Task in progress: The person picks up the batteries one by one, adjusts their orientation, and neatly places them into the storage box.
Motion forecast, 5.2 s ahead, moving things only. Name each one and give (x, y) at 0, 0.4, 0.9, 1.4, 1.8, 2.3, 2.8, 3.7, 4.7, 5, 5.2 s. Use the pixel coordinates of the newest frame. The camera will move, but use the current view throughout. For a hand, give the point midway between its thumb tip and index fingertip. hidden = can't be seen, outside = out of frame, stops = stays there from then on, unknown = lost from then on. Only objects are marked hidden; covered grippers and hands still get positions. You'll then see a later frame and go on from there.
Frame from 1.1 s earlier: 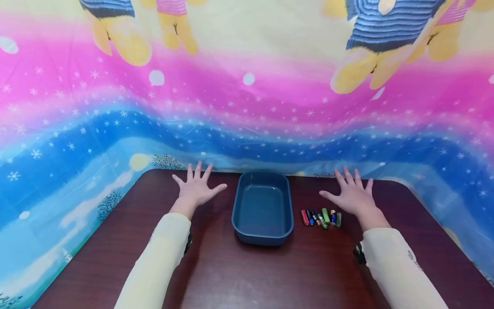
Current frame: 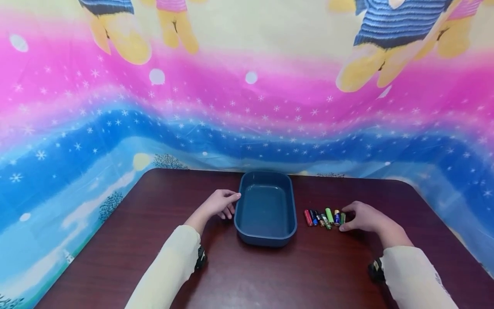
dark green battery: (343, 219) (343, 219) (343, 219) (349, 209) (343, 198) (337, 189) (328, 185) (310, 179) (293, 171) (289, 171) (286, 170)
right hand: (344, 222) (344, 223) (344, 224) (349, 211) (343, 200) (338, 188) (330, 186) (313, 178) (296, 171) (291, 170) (289, 171)

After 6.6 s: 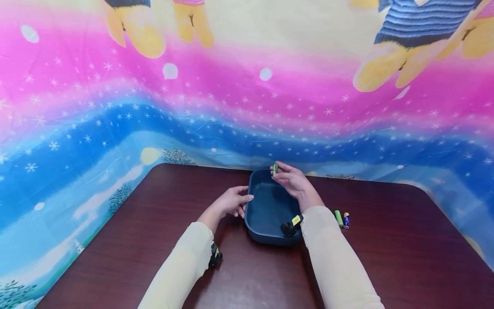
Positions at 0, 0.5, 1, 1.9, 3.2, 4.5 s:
dark green battery: (276, 169) (268, 173) (266, 180) (258, 192) stops
right hand: (278, 168) (270, 173) (267, 180) (259, 192) (259, 194) (299, 169)

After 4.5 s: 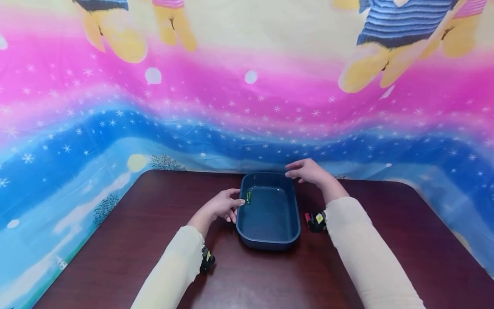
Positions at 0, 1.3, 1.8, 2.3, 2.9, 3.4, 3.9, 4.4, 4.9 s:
blue battery with gold top: (338, 220) (338, 220) (338, 218) (340, 214) (344, 187) (343, 184) (334, 178) (321, 174) (314, 172)
right hand: (289, 171) (340, 209) (339, 221) (342, 217) (344, 186) (342, 180) (334, 178) (321, 174) (314, 171)

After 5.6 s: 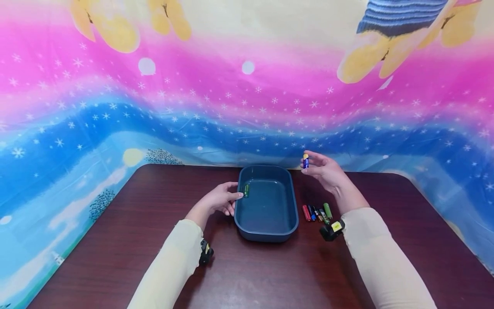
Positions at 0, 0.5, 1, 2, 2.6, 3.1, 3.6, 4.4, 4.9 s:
blue battery with gold top: (306, 161) (297, 161) (287, 160) (272, 161) (262, 164) (254, 169) (253, 175) (254, 184) (253, 187)
right hand: (306, 161) (298, 160) (289, 159) (275, 161) (264, 164) (256, 168) (255, 176) (254, 186) (255, 190)

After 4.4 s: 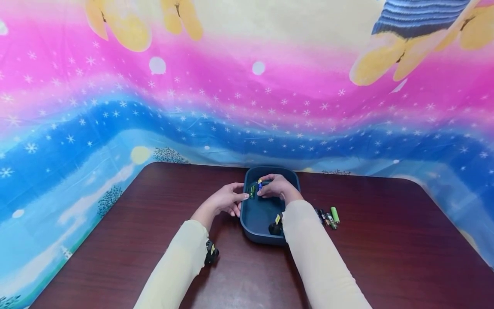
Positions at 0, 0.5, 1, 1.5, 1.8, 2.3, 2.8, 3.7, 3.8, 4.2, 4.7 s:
right hand: (261, 187) (261, 191) (261, 193) (258, 193) (258, 193) (258, 193) (262, 192) (315, 185) (323, 193) (338, 218) (343, 219)

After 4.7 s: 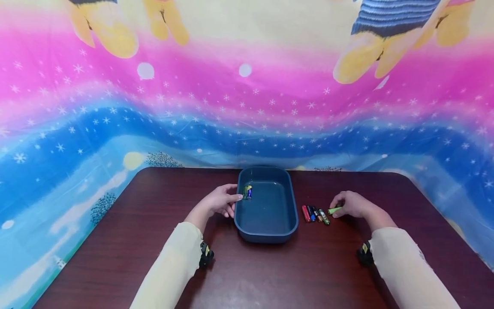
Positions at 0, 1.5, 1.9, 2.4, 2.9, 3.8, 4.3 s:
light green battery: (335, 210) (327, 201) (329, 183) (323, 183) (317, 177) (305, 168) (297, 163)
right hand: (335, 214) (329, 201) (330, 183) (325, 182) (319, 177) (309, 168) (301, 164)

